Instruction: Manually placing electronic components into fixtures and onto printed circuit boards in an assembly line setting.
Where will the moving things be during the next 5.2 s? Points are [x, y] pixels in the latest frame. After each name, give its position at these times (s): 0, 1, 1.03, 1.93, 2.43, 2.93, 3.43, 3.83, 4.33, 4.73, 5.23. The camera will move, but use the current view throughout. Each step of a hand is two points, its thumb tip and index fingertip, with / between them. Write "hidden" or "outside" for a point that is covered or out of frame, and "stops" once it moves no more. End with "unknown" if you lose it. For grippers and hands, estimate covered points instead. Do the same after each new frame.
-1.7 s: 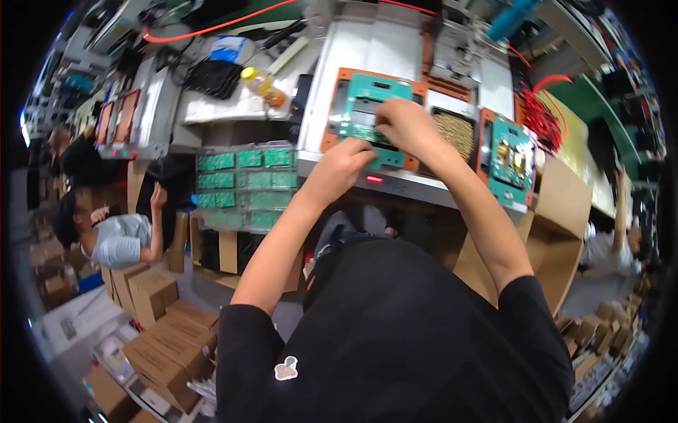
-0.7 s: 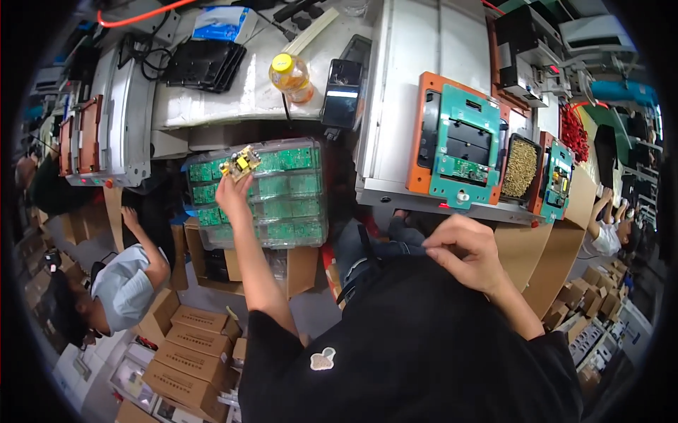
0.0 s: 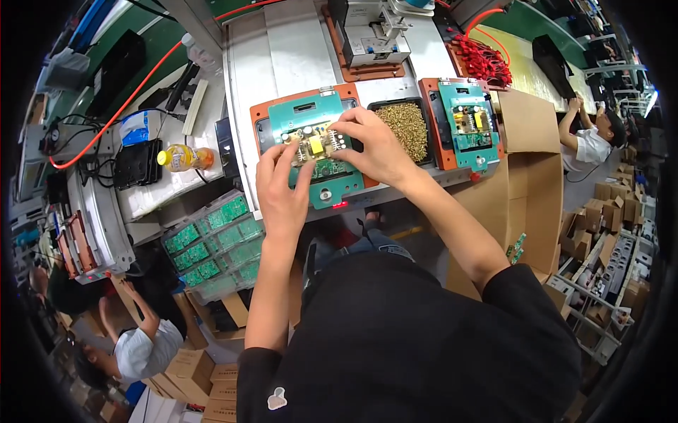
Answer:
yellow power circuit board: [315, 144] [341, 75] stops
black housing with circuit boards: [470, 123] [470, 123] [470, 123] [470, 123] [470, 123] [470, 123] [464, 127] [360, 226] [262, 240] [269, 262] [269, 251]
teal fixture lid: [468, 125] [468, 125] [468, 125] [447, 128] [478, 137] [452, 47] [467, 56] stops
left hand: [305, 165]/[292, 142] [252, 226]/[227, 210] [249, 230]/[224, 215] [208, 222]/[193, 213] [202, 241]/[187, 232] [215, 253]/[202, 242] [248, 228]/[241, 212] [307, 241]/[297, 211] [244, 273]/[241, 244] [263, 293]/[252, 268] [260, 278]/[252, 256]
right hand: [339, 154]/[335, 128] [414, 192]/[411, 183] [411, 200]/[409, 194] [412, 146]/[422, 149] [433, 151]/[440, 136] [415, 42]/[413, 28] [413, 65]/[409, 61] [362, 185]/[360, 177] [451, 43]/[449, 38] [402, 33]/[408, 31] [407, 39]/[407, 36]

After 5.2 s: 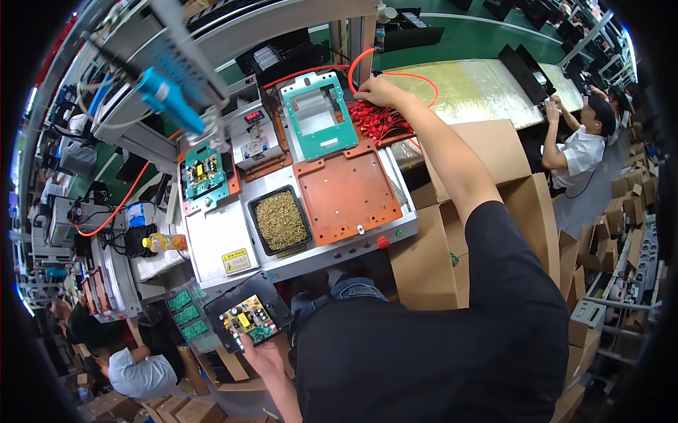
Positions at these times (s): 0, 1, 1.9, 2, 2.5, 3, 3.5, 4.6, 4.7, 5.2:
black housing with circuit boards: [247, 314] [240, 285] [235, 275] [235, 278] [246, 275] [280, 257] [494, 162] [464, 84] [458, 72] [458, 72]
red connector wire: [358, 97] [386, 134] [282, 239] [275, 242] [273, 242] [345, 269] [499, 139] hidden hidden hidden
black plastic housing: hidden hidden [135, 247] [135, 247] [135, 247] [135, 247] [135, 247] [156, 236] [131, 240] [326, 199]
left hand: [240, 336]/[236, 318] [242, 313]/[229, 290] [271, 299]/[242, 287] [278, 302]/[247, 289] [279, 300]/[260, 287] [283, 278]/[262, 249] [374, 259]/[377, 240] [146, 255]/[143, 244] [132, 258]/[125, 249] [334, 221]/[345, 197]
right hand: [357, 101]/[359, 98] [384, 114]/[373, 105] [291, 242]/[286, 235] [283, 244]/[277, 237] [280, 243]/[276, 235] [338, 215]/[337, 197] [514, 172]/[503, 165] [405, 243]/[402, 239] [401, 235]/[399, 232] [468, 220]/[463, 211]

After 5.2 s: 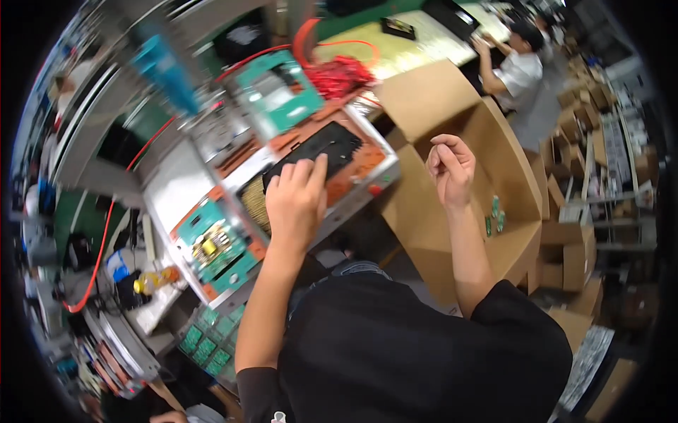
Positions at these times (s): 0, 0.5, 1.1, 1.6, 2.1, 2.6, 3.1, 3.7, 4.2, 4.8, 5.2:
teal fixture lid: [278, 90] [278, 90] [278, 90] [278, 90] [278, 90] [278, 90] [278, 90] [278, 90] [278, 90] [334, 138] [327, 146]
black plastic housing: [315, 157] [267, 153] [327, 139] stops
narrow green circuit board: hidden hidden [448, 167] [388, 214] [320, 150] [331, 158] [332, 158] [335, 156] [334, 159] hidden hidden
left hand: [319, 186]/[323, 159] [255, 176]/[259, 160] [351, 221]/[351, 205] [337, 229]/[330, 219] [286, 162]/[285, 158] [297, 181]/[296, 175] [302, 184]/[302, 176] [321, 185]/[317, 164] [328, 191]/[320, 167] stops
right hand: [442, 146]/[435, 140] [435, 211]/[433, 208] [426, 193]/[412, 185] [375, 207]/[358, 190] [321, 141]/[313, 136] [326, 158]/[317, 149] [329, 158]/[320, 149] [333, 158]/[323, 152] [323, 142]/[316, 135] [331, 130]/[318, 125] [317, 157]/[312, 157]

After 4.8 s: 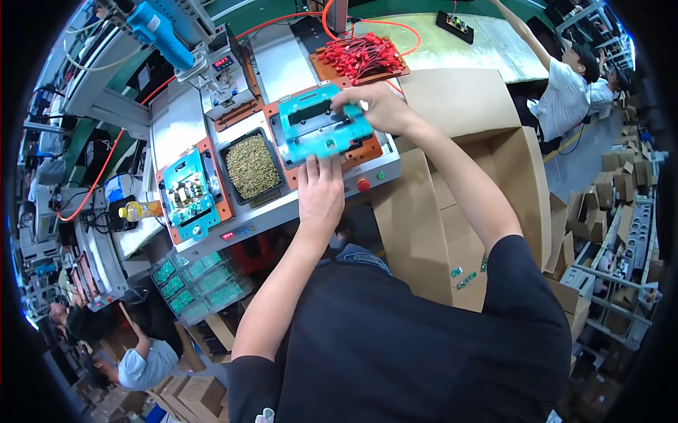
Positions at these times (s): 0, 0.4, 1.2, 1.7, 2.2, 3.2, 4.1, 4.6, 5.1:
teal fixture lid: [324, 123] [323, 129] [339, 111] [321, 119] stops
yellow power circuit board: hidden hidden hidden hidden [224, 233] [320, 126] [321, 125] [295, 68] [295, 68]
left hand: [332, 177]/[330, 150] [328, 179]/[329, 152] [372, 146]/[371, 138] [247, 237]/[251, 234] [248, 225]/[240, 231] [311, 165]/[300, 144] [314, 150]/[310, 136] [306, 153]/[297, 136] [279, 240]/[280, 232]
right hand: [347, 114]/[335, 106] [327, 138]/[322, 136] [367, 107]/[365, 101] [353, 241]/[348, 241] [315, 273]/[309, 272] [345, 141]/[337, 122] [337, 141]/[329, 122] [358, 159]/[361, 162] [346, 189]/[352, 206]

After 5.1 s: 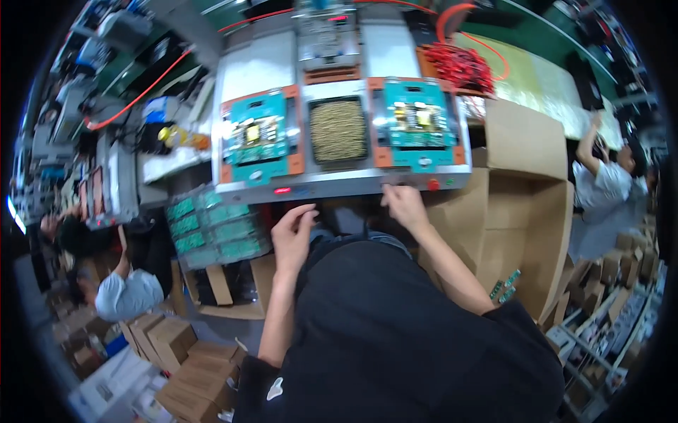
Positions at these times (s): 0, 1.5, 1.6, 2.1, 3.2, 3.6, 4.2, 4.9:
yellow power circuit board: [254, 132] [254, 132] [254, 132] [254, 132] [279, 213] [286, 241] [296, 221] [284, 202]
black plastic housing: hidden [265, 134] [265, 134] [265, 134] [276, 206] [279, 237] [287, 218] [285, 196]
narrow green circuit board: [256, 154] [256, 154] [256, 154] [256, 154] [274, 241] [286, 271] [298, 250] [290, 232]
teal fixture lid: [256, 137] [281, 133] [268, 91] [310, 52] [259, 65] stops
red connector wire: hidden hidden hidden hidden hidden hidden [433, 37] [468, 81]
left hand: [309, 214]/[311, 207] [281, 195]/[272, 211] [274, 201]/[266, 218] [273, 207]/[276, 225] [234, 226]/[252, 202] [238, 267]/[245, 240] [242, 243]/[255, 215] [240, 214]/[258, 190]
right hand: [386, 186]/[385, 204] [327, 180]/[344, 184] [330, 107]/[344, 85] [333, 70]/[333, 64] [450, 56]/[448, 50] [416, 57]/[409, 55] [436, 58]/[434, 59] [489, 97]/[485, 94]

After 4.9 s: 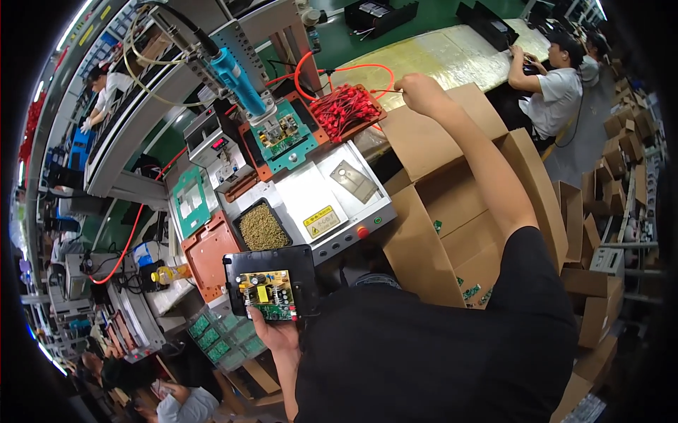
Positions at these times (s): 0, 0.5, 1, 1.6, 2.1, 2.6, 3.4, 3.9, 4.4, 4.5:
yellow power circuit board: [264, 290] [265, 276] [275, 265] [279, 282] [294, 270] [428, 179] [349, 55] stops
black plastic housing: [269, 282] [269, 265] [269, 256] [253, 281] [273, 261] [429, 188] [336, 62] stops
narrow green circuit board: [274, 312] [274, 301] [287, 294] hidden hidden [447, 188] hidden hidden hidden hidden
red connector wire: [381, 91] [379, 216] [339, 231] [294, 248] [312, 237] [486, 189] hidden hidden hidden hidden
black plastic housing: [153, 267] [153, 267] [153, 267] [153, 267] [153, 267] [153, 267] [153, 267] [166, 264] [140, 269] [194, 264]
left hand: [246, 309]/[253, 283] [259, 292]/[253, 268] [277, 284]/[249, 262] [300, 298]/[267, 290] [306, 281]/[285, 267] [386, 237]/[387, 224] [201, 280]/[200, 282] [181, 278]/[178, 269] [233, 288]/[232, 268] [263, 279]/[264, 256]
right hand: [407, 93]/[402, 92] [367, 173]/[352, 166] [343, 235]/[332, 227] [304, 252]/[297, 243] [320, 243]/[316, 231] [467, 190]/[462, 189] [520, 161]/[516, 157] [548, 205]/[544, 199] [504, 204]/[502, 198] [494, 201]/[492, 194]

